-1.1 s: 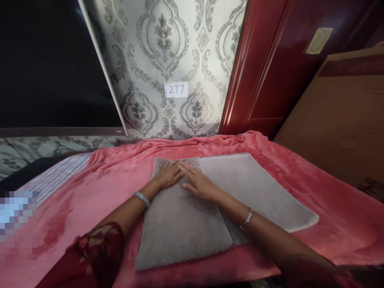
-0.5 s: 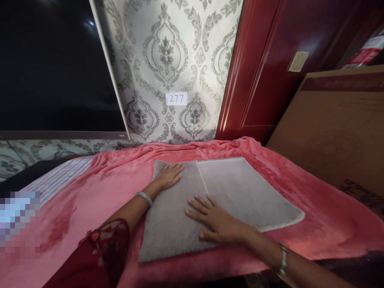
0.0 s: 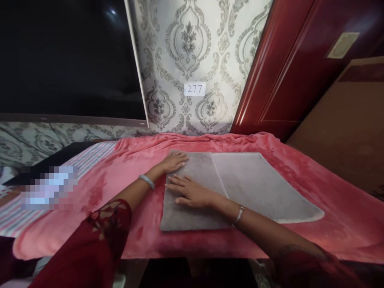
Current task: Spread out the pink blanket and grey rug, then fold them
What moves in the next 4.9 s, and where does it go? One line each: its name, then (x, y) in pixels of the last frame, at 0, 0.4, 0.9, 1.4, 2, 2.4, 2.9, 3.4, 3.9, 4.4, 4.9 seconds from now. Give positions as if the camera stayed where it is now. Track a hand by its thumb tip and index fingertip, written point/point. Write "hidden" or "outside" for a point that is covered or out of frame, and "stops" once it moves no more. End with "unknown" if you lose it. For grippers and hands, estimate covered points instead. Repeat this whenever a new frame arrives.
grey furry rug: (225, 187) (225, 187) (225, 187) (225, 187) (226, 186) (233, 186) (209, 195) (212, 185) (204, 184) (207, 185) (203, 184)
left hand: (184, 164)/(188, 159) (183, 165)/(187, 160) (193, 164)/(194, 156) (193, 163)/(194, 155) (220, 185)/(221, 172) (221, 189)/(222, 175) (194, 150)/(196, 154) (192, 158)/(194, 147) (180, 161)/(181, 153) (182, 160)/(181, 152) (178, 161)/(178, 155)
right hand: (173, 205)/(165, 186) (182, 269)/(159, 237) (198, 165)/(197, 156) (231, 173)/(230, 164) (286, 185)/(284, 183) (289, 179)/(283, 182) (204, 190)/(195, 183) (204, 210)/(190, 194) (176, 214)/(172, 207) (184, 217)/(183, 204) (215, 221)/(208, 201)

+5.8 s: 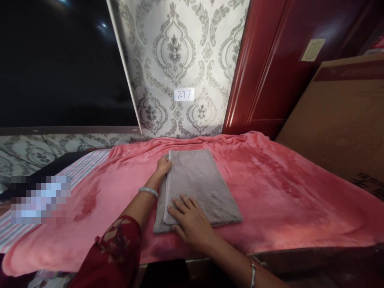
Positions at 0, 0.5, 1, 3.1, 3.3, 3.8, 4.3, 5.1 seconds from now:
grey furry rug: (194, 186) (194, 187) (194, 184) (185, 196) (186, 195) (185, 187) (185, 193) (185, 191)
left hand: (170, 163)/(171, 163) (171, 166)/(171, 166) (179, 175)/(180, 166) (164, 155)/(167, 155) (165, 164)/(162, 159) (164, 160)/(160, 151) (181, 162)/(185, 157) (185, 168)/(188, 161)
right hand: (172, 228)/(167, 209) (172, 229)/(164, 218) (176, 217)/(171, 194) unknown

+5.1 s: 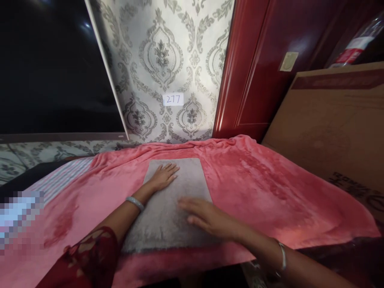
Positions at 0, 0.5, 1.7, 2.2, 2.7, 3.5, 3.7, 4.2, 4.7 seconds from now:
left hand: (175, 176)/(178, 168) (180, 214)/(176, 193) (172, 239)/(174, 212) (168, 245)/(170, 224) (168, 257)/(165, 227) (154, 246)/(164, 227) (157, 253)/(162, 225) (194, 250)/(195, 231) (196, 256)/(195, 225)
right hand: (186, 224)/(175, 206) (185, 178)/(182, 169) (179, 197)/(171, 185) (159, 177)/(156, 168) (150, 196)/(142, 187) (149, 169)/(147, 162) (153, 185)/(148, 174) (170, 181)/(164, 174) (181, 175)/(176, 164)

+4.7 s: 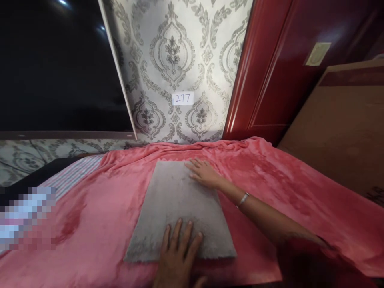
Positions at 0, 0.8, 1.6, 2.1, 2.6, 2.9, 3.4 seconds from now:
grey furry rug: (180, 205) (180, 205) (182, 204) (182, 204) (183, 193) (186, 207) (186, 207)
left hand: (203, 268)/(204, 235) (224, 279)/(232, 245) (151, 193)/(154, 193) (155, 190)/(159, 188) (158, 173)/(161, 171) (164, 190)/(167, 191) unknown
right hand: (189, 177)/(184, 165) (202, 174)/(203, 162) (215, 198)/(211, 200) (212, 195)/(206, 197) (217, 189)/(209, 174) (220, 203)/(212, 195) (224, 201)/(214, 196)

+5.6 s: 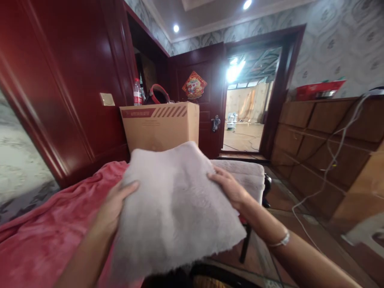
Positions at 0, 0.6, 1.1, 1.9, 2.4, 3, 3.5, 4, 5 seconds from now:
grey furry rug: (174, 206) (230, 178) (234, 178) (231, 181) (222, 184) hidden hidden hidden hidden
left hand: (138, 187)/(138, 183) (208, 157)/(206, 155) (206, 157)/(203, 153) (218, 181)/(215, 156) (157, 231)/(156, 204) outside outside outside unknown
right hand: (208, 177)/(201, 168) (257, 165)/(254, 161) (259, 164)/(259, 159) (233, 175)/(230, 158) unknown

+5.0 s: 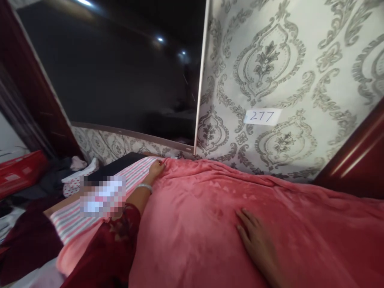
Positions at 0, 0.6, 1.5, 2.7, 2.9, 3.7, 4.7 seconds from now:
pink fleece blanket: (231, 232) (232, 218) (233, 218) (235, 255) (235, 260) (250, 278) (299, 262)
left hand: (164, 164)/(162, 164) (164, 158)/(164, 158) (167, 158)/(167, 158) (137, 188)/(135, 191) (132, 189)/(131, 191) (115, 204)/(114, 202) (284, 223)/(277, 205)
right hand: (240, 224)/(236, 213) (242, 228)/(239, 215) (243, 228)/(240, 215) (240, 223)/(237, 212) (240, 222)/(236, 212) (282, 268)/(275, 242) (348, 270)/(336, 240)

